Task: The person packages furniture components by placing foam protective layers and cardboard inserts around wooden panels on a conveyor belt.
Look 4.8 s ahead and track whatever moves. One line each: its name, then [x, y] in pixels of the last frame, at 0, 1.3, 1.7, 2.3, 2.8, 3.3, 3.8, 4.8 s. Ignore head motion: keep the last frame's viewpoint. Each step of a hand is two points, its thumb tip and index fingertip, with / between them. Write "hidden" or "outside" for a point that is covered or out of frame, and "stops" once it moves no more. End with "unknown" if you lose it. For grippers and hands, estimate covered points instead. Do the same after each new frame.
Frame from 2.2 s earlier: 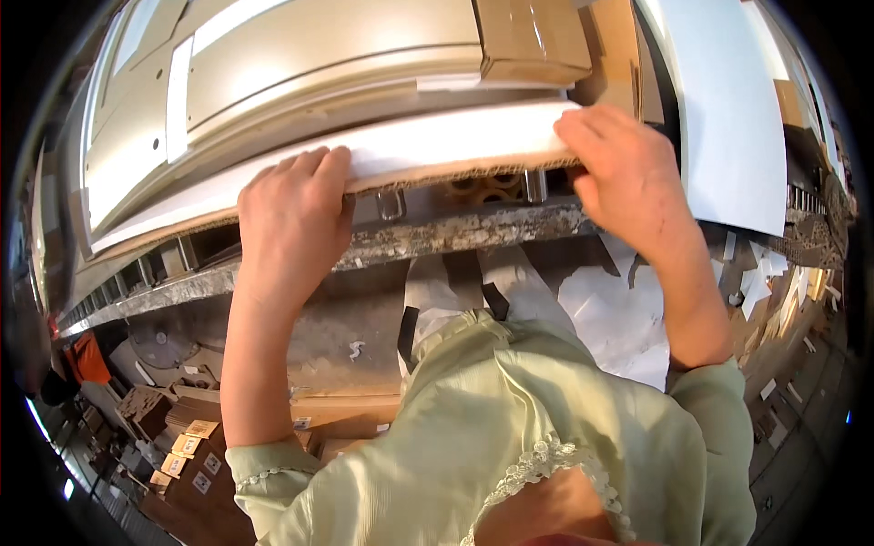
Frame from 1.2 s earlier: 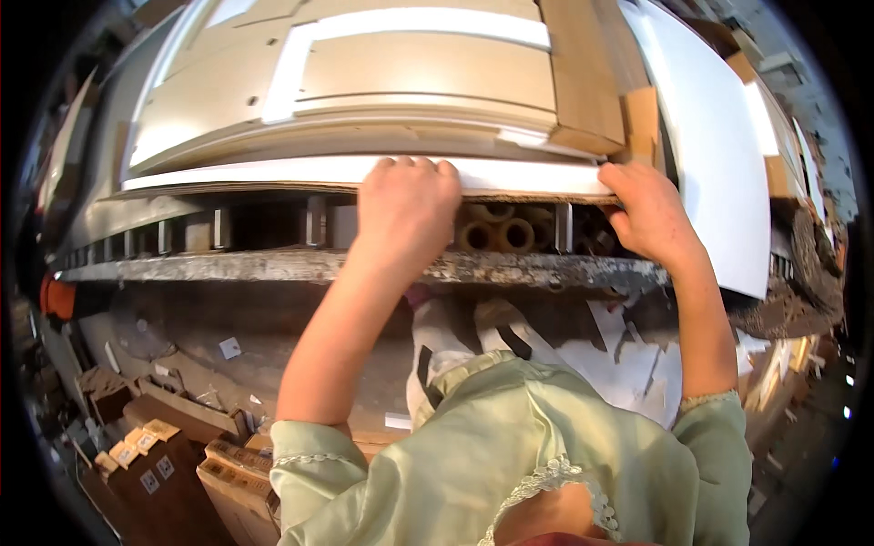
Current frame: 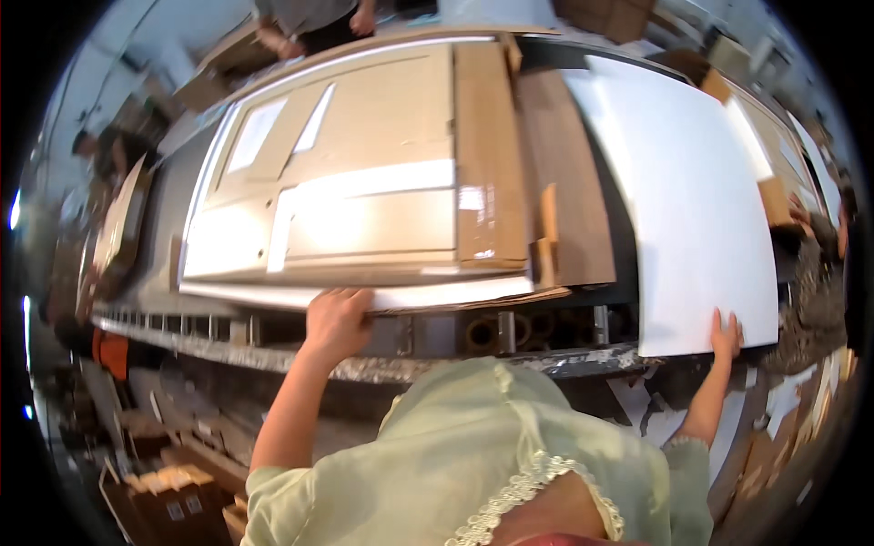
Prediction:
long white foam strip: [348, 298] [362, 256] stops
short white foam strip: [595, 123] [595, 123] [595, 123] [620, 142] [620, 140] [623, 139] [629, 141] [630, 118]
large white foam sheet: [690, 198] [711, 218] [726, 206] [715, 206] stops
cardboard box with wooden panels: [369, 171] [406, 149] [403, 153] [392, 150] [382, 150] [387, 142] [390, 136] [366, 144]
left hand: [362, 319]/[370, 297] [536, 227]/[530, 218] [531, 225]/[525, 216] [528, 231]/[523, 221] [533, 227]/[526, 222] [533, 182]/[520, 165] [529, 171]/[521, 165] [511, 249]/[512, 227]
right hand: [715, 312]/[733, 312] [726, 312]/[742, 309] [666, 289]/[683, 270] [633, 212]/[641, 195] [639, 203]/[643, 193] [629, 218]/[637, 175] [636, 206]/[645, 182] [646, 185]/[659, 147]

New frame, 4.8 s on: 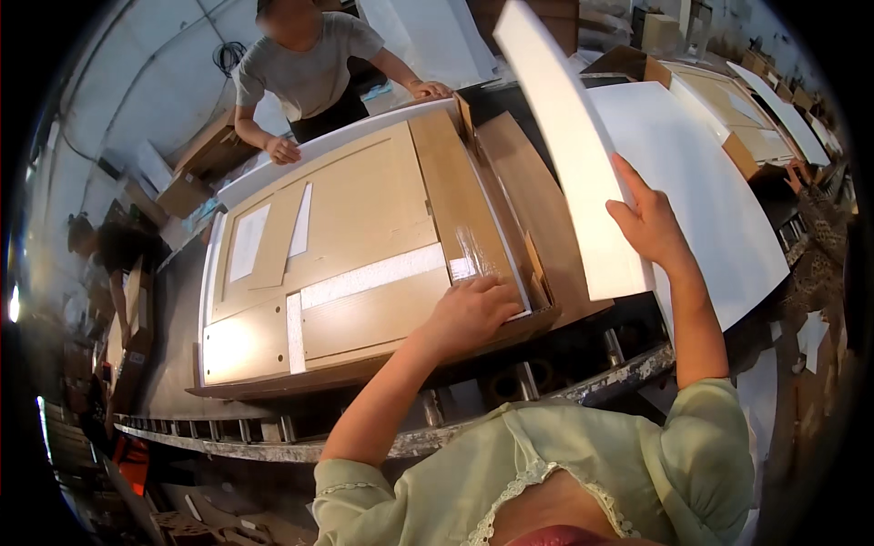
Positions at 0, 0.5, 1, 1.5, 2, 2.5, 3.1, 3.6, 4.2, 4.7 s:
long white foam strip: [358, 359] [363, 360] [368, 360] [374, 361] [353, 367] [353, 375] [344, 375] [342, 371] [369, 364] [373, 361]
short white foam strip: [580, 157] [508, 213] [505, 213] [506, 226] [488, 205] [499, 205] [503, 196] [503, 197] [520, 204] [496, 214]
cardboard box with wooden panels: [355, 246] [357, 259] [365, 259] [379, 254] [353, 253] [354, 257] [348, 241] [344, 249] [370, 246] [385, 227]
left hand: [509, 309]/[505, 287] [519, 300]/[499, 311] [528, 316]/[515, 316] [515, 354]/[524, 325] [519, 355]/[509, 336] [510, 358]/[513, 335] [510, 360]/[517, 328] [511, 348]/[513, 321] [511, 352]/[513, 322] [508, 358]/[510, 331]
right hand: [614, 210]/[616, 167] [550, 197]/[542, 156] [519, 191]/[518, 170] [529, 220]/[526, 200] [521, 244]/[518, 208] [525, 265]/[520, 219] [498, 265]/[516, 220] [510, 268]/[524, 226] [547, 301]/[524, 241] [482, 188]/[483, 183]

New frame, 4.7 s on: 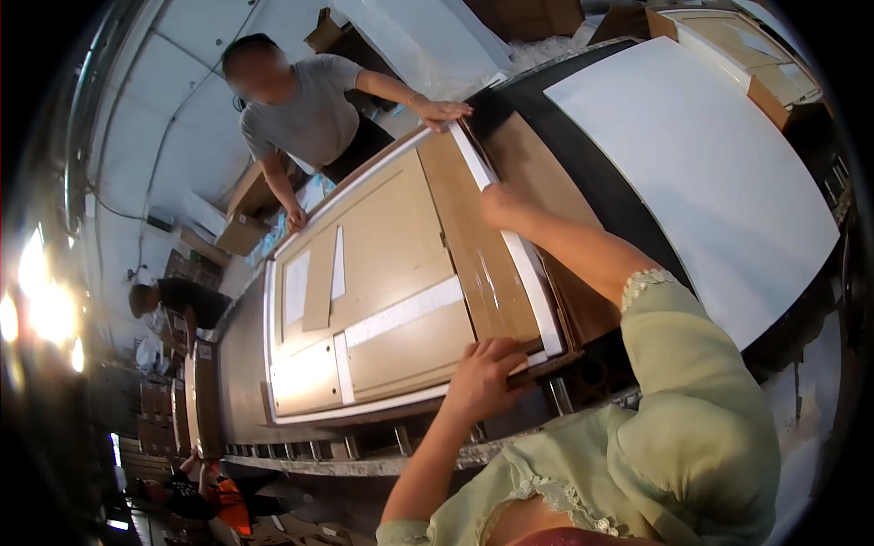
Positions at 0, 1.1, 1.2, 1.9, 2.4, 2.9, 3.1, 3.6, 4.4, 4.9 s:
long white foam strip: [396, 401] [427, 395] [425, 395] [414, 393] [416, 403] [423, 402] [421, 401] [425, 400] [409, 392] [409, 392]
short white foam strip: [508, 232] [518, 257] [516, 245] [519, 245] [515, 256] [523, 256] [522, 251] [514, 260] [525, 240] [519, 226]
cardboard box with wooden panels: [389, 280] [400, 322] [390, 328] [384, 346] [387, 344] [393, 339] [387, 340] [396, 336] [393, 299] [393, 299]
left hand: [525, 384]/[524, 359] [529, 390]/[528, 378] [530, 390]/[529, 379] [536, 384]/[527, 366] [546, 388]/[536, 379] [545, 394]/[537, 383] [546, 387]/[537, 382] [545, 385]/[536, 379] [540, 294]/[532, 283] [541, 302]/[542, 288]
right hand: [490, 208]/[492, 201] [561, 340]/[527, 278] [566, 342]/[531, 278] [568, 337]/[536, 308] [566, 263]/[549, 250] [574, 338]/[552, 315] [577, 339]/[558, 311] [567, 336]/[551, 317] [613, 261]/[561, 242] [615, 265]/[575, 244]

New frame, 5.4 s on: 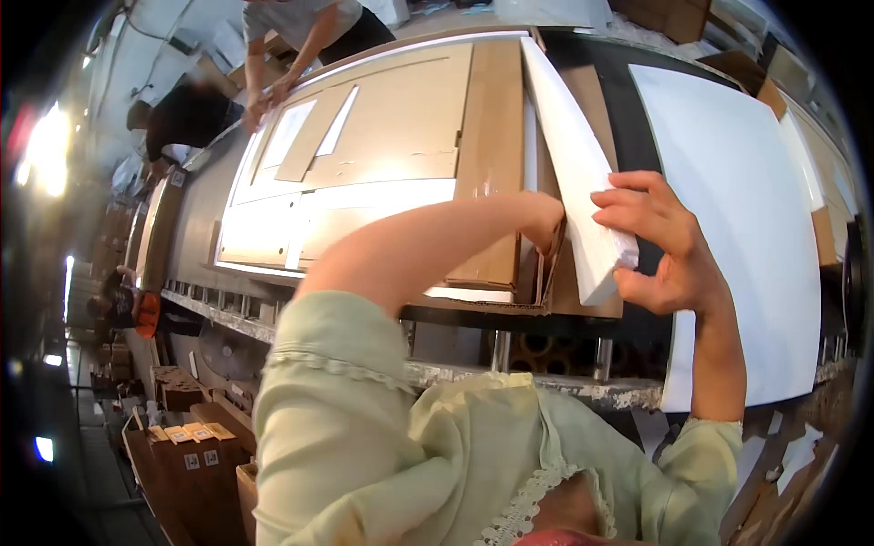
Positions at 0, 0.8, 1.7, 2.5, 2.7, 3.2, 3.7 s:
short white foam strip: [579, 164] [451, 221] [495, 241] [552, 164] [534, 162] stops
cardboard box with wooden panels: [382, 164] [342, 214] [356, 217] [381, 179] stops
small white packet: hidden [465, 363] [494, 363] hidden hidden hidden hidden
left hand: [545, 252]/[545, 240] [452, 350]/[474, 291] [467, 360]/[471, 288] [528, 271]/[522, 263] [549, 292]/[533, 266] [545, 299]/[524, 267] [532, 283]/[501, 271]
right hand: [633, 265]/[608, 219] [546, 271]/[528, 232] [529, 278]/[525, 254] [511, 203]/[533, 165] [533, 207]/[543, 167] [727, 284]/[745, 272] [735, 399]/[724, 395]

